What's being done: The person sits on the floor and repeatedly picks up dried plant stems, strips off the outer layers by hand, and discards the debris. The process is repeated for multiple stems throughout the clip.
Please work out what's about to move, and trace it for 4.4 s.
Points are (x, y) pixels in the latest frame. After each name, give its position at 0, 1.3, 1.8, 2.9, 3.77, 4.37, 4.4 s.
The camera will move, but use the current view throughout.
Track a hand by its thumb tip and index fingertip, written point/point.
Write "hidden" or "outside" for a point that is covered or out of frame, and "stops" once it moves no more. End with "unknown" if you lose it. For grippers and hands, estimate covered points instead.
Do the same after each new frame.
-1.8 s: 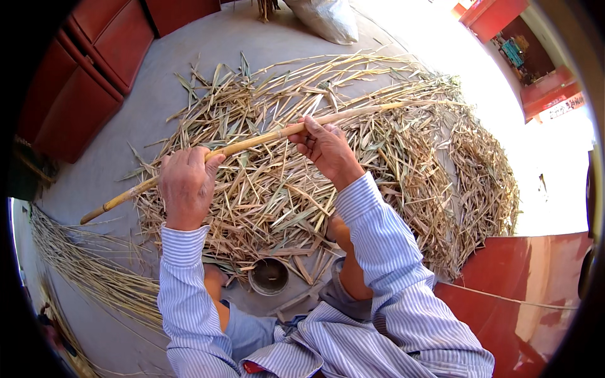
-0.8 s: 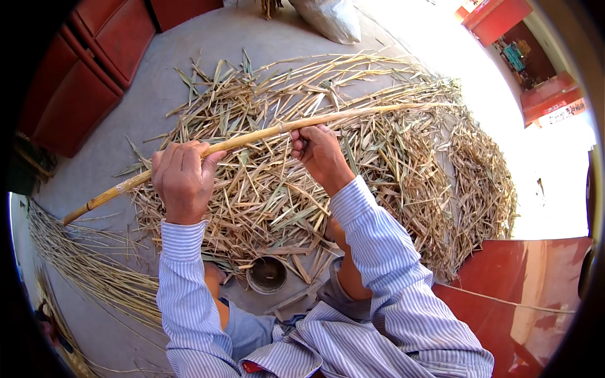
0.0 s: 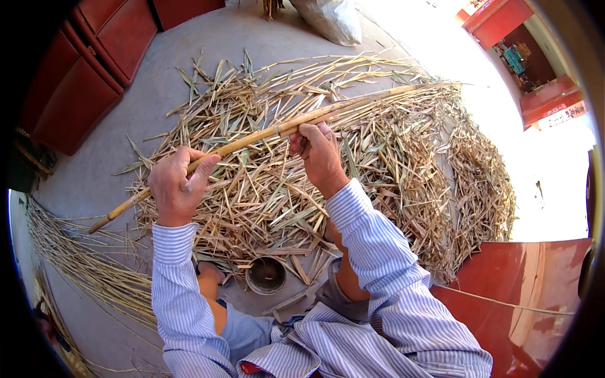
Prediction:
long dried reed stem: (269, 132) (264, 133) (250, 145) (269, 138) (275, 135) stops
left hand: (217, 156)/(199, 162) (173, 168)/(158, 169) (187, 146)/(182, 148) (243, 157)/(226, 150) (230, 160)/(210, 164) (210, 166)/(205, 190) (211, 167)/(206, 191)
right hand: (303, 127)/(295, 124) (364, 117)/(362, 102) (330, 118)/(329, 111) (298, 125)/(293, 124) (314, 125)/(308, 117) (305, 124)/(293, 115) (305, 125)/(294, 116)

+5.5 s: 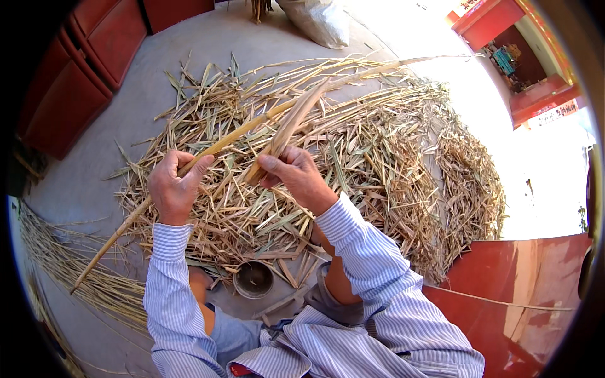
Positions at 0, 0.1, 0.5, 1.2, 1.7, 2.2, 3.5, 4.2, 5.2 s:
long dried reed stem: (260, 120) (256, 115) (226, 90) (203, 155) (219, 151) (237, 149) (250, 138) (240, 103) (216, 152)
broad tan reed husk: (288, 128) (280, 134) (265, 147) hidden hidden hidden hidden hidden hidden
left hand: (210, 158)/(191, 164) (202, 155)/(183, 163) (157, 156)/(144, 167) (148, 202)/(135, 205) (187, 176)/(172, 173) (209, 171)/(189, 170) (200, 171)/(191, 186) (175, 157)/(160, 168) (194, 166)/(187, 163)
right hand: (265, 156)/(260, 160) (255, 172)/(253, 179) (246, 188)/(248, 194) (311, 97)/(300, 100) (277, 127)/(266, 128) (277, 137)/(268, 132) (285, 128)/(277, 122) (249, 179)/(249, 185) (293, 118)/(284, 118)

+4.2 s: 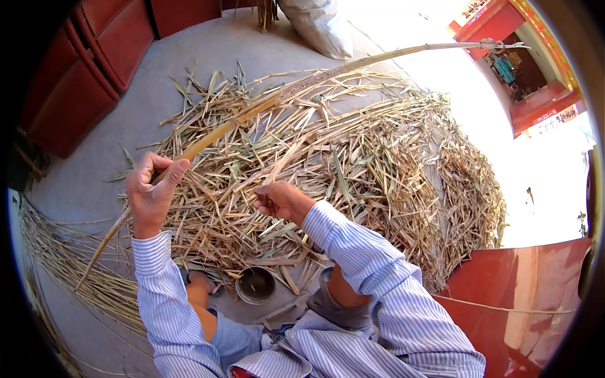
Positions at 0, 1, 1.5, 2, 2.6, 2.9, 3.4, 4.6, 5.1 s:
long dried reed stem: (251, 112) (225, 158) (244, 156) (244, 153) (250, 152) (263, 153) (300, 145) (296, 131) (302, 132)
left hand: (187, 161)/(171, 171) (203, 172)/(196, 168) (154, 146)/(150, 149) (215, 159)/(212, 158) (211, 142)/(205, 143) (221, 135)/(203, 127) (239, 159)/(227, 155) (225, 150)/(216, 144) (241, 150)/(225, 148)
right hand: (255, 186)/(255, 192) (300, 128)/(291, 127) (312, 132)/(303, 128) (320, 130)/(311, 126) (327, 129)/(320, 130) (319, 133)/(311, 133) (340, 125)/(331, 126) (325, 131)/(313, 131) (329, 134)/(325, 139)

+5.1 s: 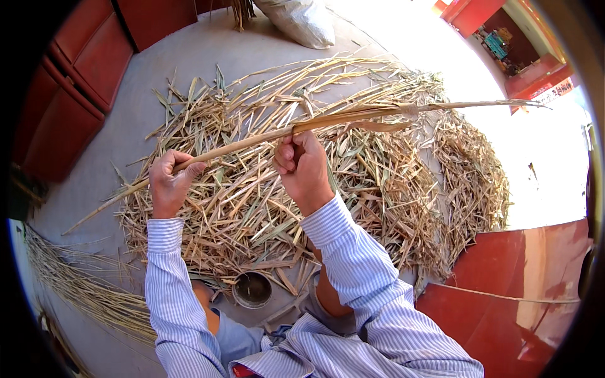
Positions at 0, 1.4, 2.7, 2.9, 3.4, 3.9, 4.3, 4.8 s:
long dried reed stem: (265, 137) (203, 156) (194, 168) (220, 171) (227, 160) (213, 165) (197, 176) (207, 178)
curled brown reed husk: (354, 116) (307, 115) (285, 136) (284, 143) (310, 123) (306, 130) (287, 140) (297, 148)
left hand: (206, 165)/(192, 164) (267, 290)/(262, 287) (256, 288)/(255, 285) (268, 301)/(265, 301) (246, 240)/(237, 240) (254, 290)/(252, 286) (268, 290)/(266, 288) (223, 222)/(207, 213)
right hand: (294, 135)/(289, 141) (285, 130)/(278, 129) (274, 145)/(268, 147) (267, 155)/(261, 157) (276, 144)/(271, 142) (285, 147)/(276, 145) (276, 154)/(267, 151) (250, 163)/(244, 156)

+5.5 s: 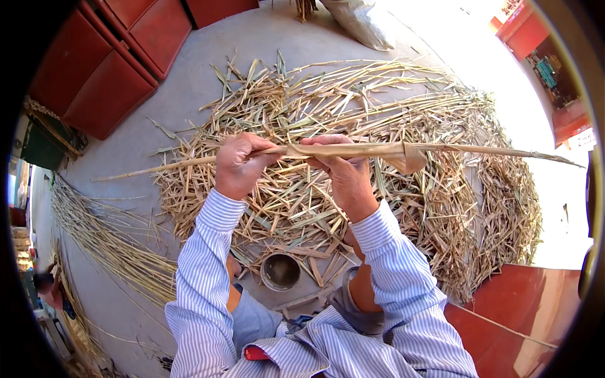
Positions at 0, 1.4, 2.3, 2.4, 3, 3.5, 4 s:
long dried reed stem: (293, 151) (282, 144) (280, 142) (290, 140) (300, 134) (297, 140) (296, 138)
left hand: (267, 148)/(261, 139) (266, 153)/(261, 148) (250, 144)/(239, 127) (269, 152)/(259, 136) (263, 146)/(257, 132) (279, 148)/(274, 139) (158, 121)/(168, 124)
right hand: (320, 146)/(314, 141) (357, 129)/(352, 127) (359, 130)/(355, 122) (351, 128)/(346, 123) (353, 127)/(345, 124) (340, 133)/(336, 129) (365, 127)/(361, 123)

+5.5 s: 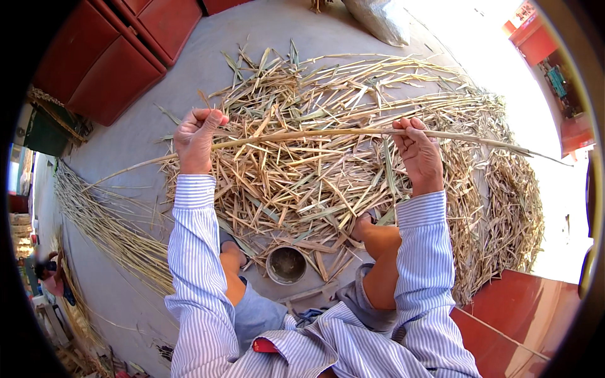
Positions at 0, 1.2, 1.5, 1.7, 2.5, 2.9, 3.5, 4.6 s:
long dried reed stem: (298, 134) (303, 135) (303, 132) (305, 133) (320, 124) (334, 123) (324, 120) (296, 132)
left hand: (219, 111)/(218, 112) (267, 136)/(254, 124) (275, 145)/(268, 136) (226, 115)/(227, 115) (253, 139)/(245, 134) (289, 135)/(278, 126) (284, 129)/(273, 124) (262, 123)/(258, 127)
right hand: (411, 127)/(411, 118) (415, 116)/(408, 114) (412, 114)/(405, 116) (410, 116)/(404, 119) (410, 117)/(402, 115) (416, 120)/(408, 115) (404, 137)/(398, 143) (414, 115)/(399, 120)

